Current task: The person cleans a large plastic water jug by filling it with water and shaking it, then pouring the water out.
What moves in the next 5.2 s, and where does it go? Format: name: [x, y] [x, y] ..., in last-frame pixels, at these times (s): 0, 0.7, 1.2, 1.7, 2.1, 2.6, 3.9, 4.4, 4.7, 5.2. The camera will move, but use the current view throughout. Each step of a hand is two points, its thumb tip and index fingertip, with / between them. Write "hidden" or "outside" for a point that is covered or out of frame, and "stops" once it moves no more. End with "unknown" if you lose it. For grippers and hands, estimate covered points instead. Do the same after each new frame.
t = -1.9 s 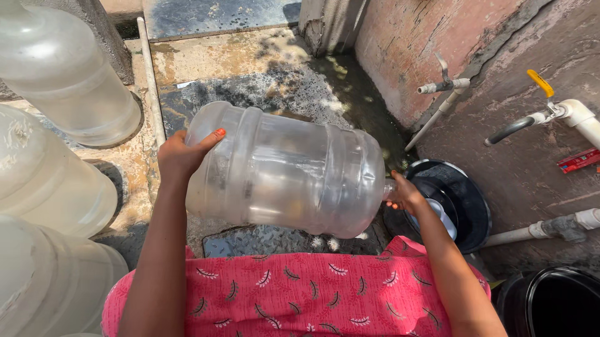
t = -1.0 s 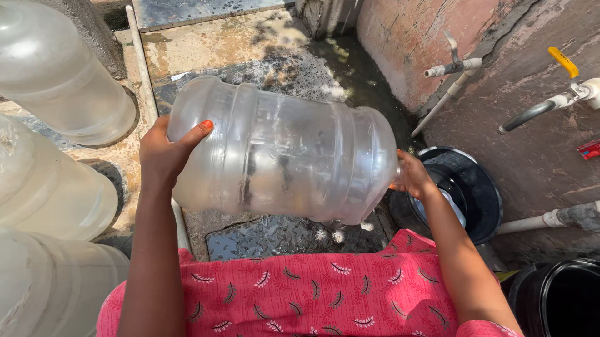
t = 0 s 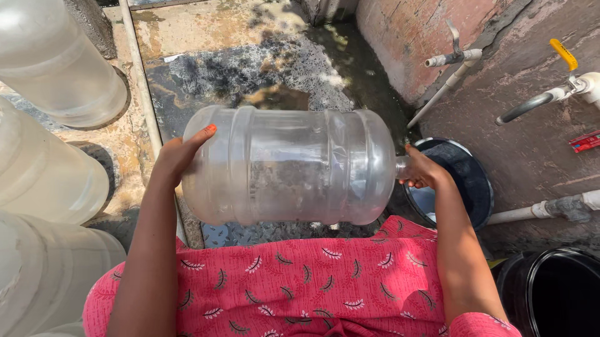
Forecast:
large clear plastic water jug: [289, 167] [280, 103] [297, 63] [295, 154] [307, 57] [295, 146] [287, 58] [287, 130] [280, 126] [289, 88]
left hand: [211, 131]/[199, 140] [180, 123]/[179, 107] [130, 96]/[152, 68] [210, 139]/[198, 144] [164, 92]/[169, 67] [220, 129]/[195, 134] [135, 91]/[144, 60] [201, 124]/[188, 120] [188, 115]/[182, 110] [201, 125]/[175, 95]
right hand: [408, 145]/[398, 168] [427, 107]/[410, 110] [476, 86]/[457, 79] [417, 135]/[406, 159] [475, 89]/[450, 92] [410, 136]/[403, 152] [458, 93]/[436, 88] [410, 132]/[398, 148] [410, 120]/[399, 132] [423, 113]/[404, 115]

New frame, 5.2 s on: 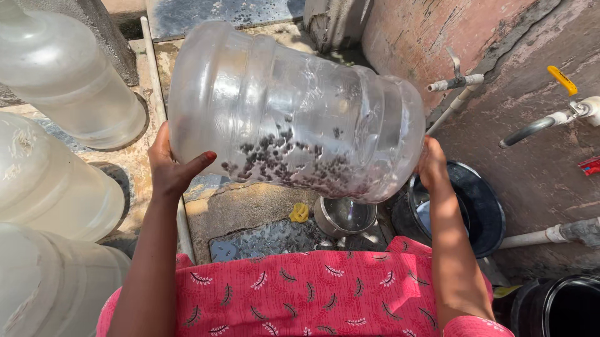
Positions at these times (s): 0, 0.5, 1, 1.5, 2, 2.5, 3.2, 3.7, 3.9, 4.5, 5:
large clear plastic water jug: [295, 117] [287, 101] [290, 161] [284, 88] [303, 197] [306, 98] [286, 120] [281, 143] [276, 197] [288, 102] [296, 139]
left hand: [214, 153]/[192, 126] [159, 129]/[169, 110] [212, 148]/[201, 151] [160, 146]/[149, 101] [231, 168]/[215, 182] [203, 164]/[177, 106] [168, 133]/[180, 127] [202, 139]/[189, 137] [213, 155]/[185, 175] [196, 145]/[167, 102] [197, 137]/[195, 129]
right hand: [426, 138]/[408, 140] [434, 128]/[416, 127] [407, 152]/[399, 165] [465, 116]/[449, 109] [417, 155]/[414, 183] [467, 120]/[450, 110] [444, 119]/[429, 117] [405, 145]/[391, 159] [388, 170]/[381, 193] [445, 123]/[429, 123] [433, 135]/[420, 143]

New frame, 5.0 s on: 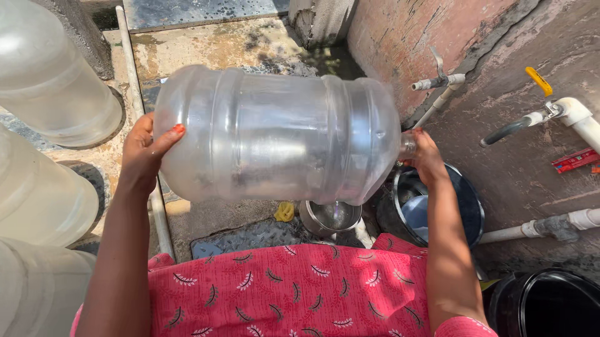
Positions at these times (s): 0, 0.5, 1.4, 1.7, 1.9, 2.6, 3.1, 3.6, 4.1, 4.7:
large clear plastic water jug: [278, 136] [279, 139] [277, 132] [269, 188] [257, 92] [281, 187] [274, 104] [272, 163] [274, 127] [259, 82]
left hand: [173, 133]/[171, 124] [189, 135]/[182, 130] [170, 134]/[175, 126] [190, 149]/[172, 161] [103, 127]/[129, 96] [208, 151]/[180, 168] [161, 148]/[141, 97] [186, 145]/[172, 140] [177, 135]/[171, 124] [80, 119]/[116, 97]
right hand: [416, 134]/[403, 141] [409, 138]/[392, 152] [418, 132]/[401, 143] [381, 150]/[378, 174] [430, 111]/[415, 106] [396, 148]/[387, 169] [445, 116]/[429, 109] [401, 138]/[394, 157] [412, 129]/[399, 136] [446, 118]/[436, 111]

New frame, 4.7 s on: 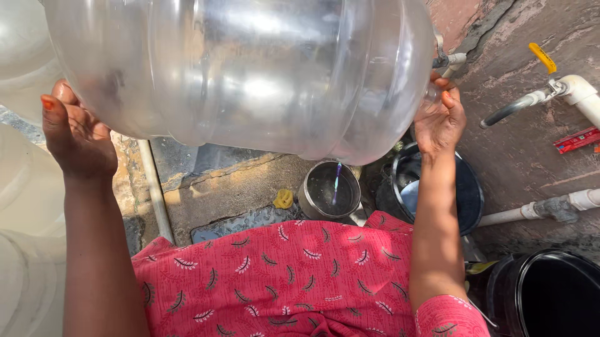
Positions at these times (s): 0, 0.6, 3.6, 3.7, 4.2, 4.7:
large clear plastic water jug: [248, 66] [273, 179] [469, 90] [458, 90] [428, 95] [444, 99]
left hand: [64, 107]/[102, 85] [194, 132]/[180, 148] [354, 87]/outside [329, 146]/[306, 32] [385, 170]/[373, 128] [378, 169]/[367, 136]
right hand: [443, 98]/[433, 91] [386, 139]/[376, 155] [365, 143]/[352, 133] [369, 132]/[357, 123] [375, 138]/[363, 131] [376, 160]/[363, 153]

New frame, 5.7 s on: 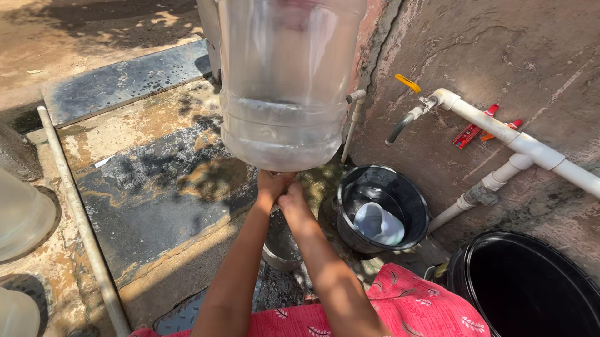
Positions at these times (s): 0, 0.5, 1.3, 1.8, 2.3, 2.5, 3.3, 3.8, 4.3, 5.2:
large clear plastic water jug: [286, 75] [303, 113] [140, 179] [189, 187] [198, 185] [193, 187] [188, 189] stops
white plastic mug: [378, 224] [378, 224] [378, 224] [367, 215] [365, 211] [365, 206] [230, 130] [150, 94] [125, 97] [100, 107]
left hand: [296, 168]/[286, 157] [296, 182]/[288, 169] [241, 153]/[248, 144] [154, 177]/[188, 162] [176, 172]/[205, 165] [165, 173]/[206, 168] [190, 175]/[185, 171] [184, 174]/[160, 156] [195, 168]/[159, 142] [191, 170]/[157, 155]
right hand: [284, 159]/[273, 159] [301, 173]/[289, 173] [290, 193]/[288, 194] [368, 210]/[388, 199] [372, 208]/[375, 200] [383, 208]/[388, 200] [286, 112]/[277, 98] [228, 69]/[216, 52] [204, 77]/[185, 55] [184, 98]/[155, 80]

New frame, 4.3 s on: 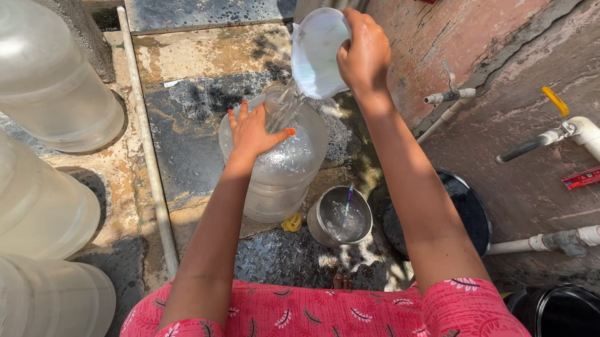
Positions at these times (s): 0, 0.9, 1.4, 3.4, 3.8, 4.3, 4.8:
large clear plastic water jug: [274, 152] [274, 152] [274, 152] [281, 125] [330, 132] [274, 171] [298, 84]
white plastic mug: [324, 53] [312, 59] [437, 220] hidden [444, 233] stops
left hand: [291, 133]/[261, 96] [288, 135]/[259, 109] [224, 170]/[221, 164] [237, 204]/[247, 187] [210, 159]/[207, 145] [202, 130]/[174, 138] [90, 87]/[158, 78]
right hand: [354, 42]/[346, 11] [330, 61]/[315, 33] [440, 198]/[441, 191] [270, 51]/[292, 44] [520, 101]/[492, 104] [386, 174]/[370, 200] [452, 123]/[436, 116]

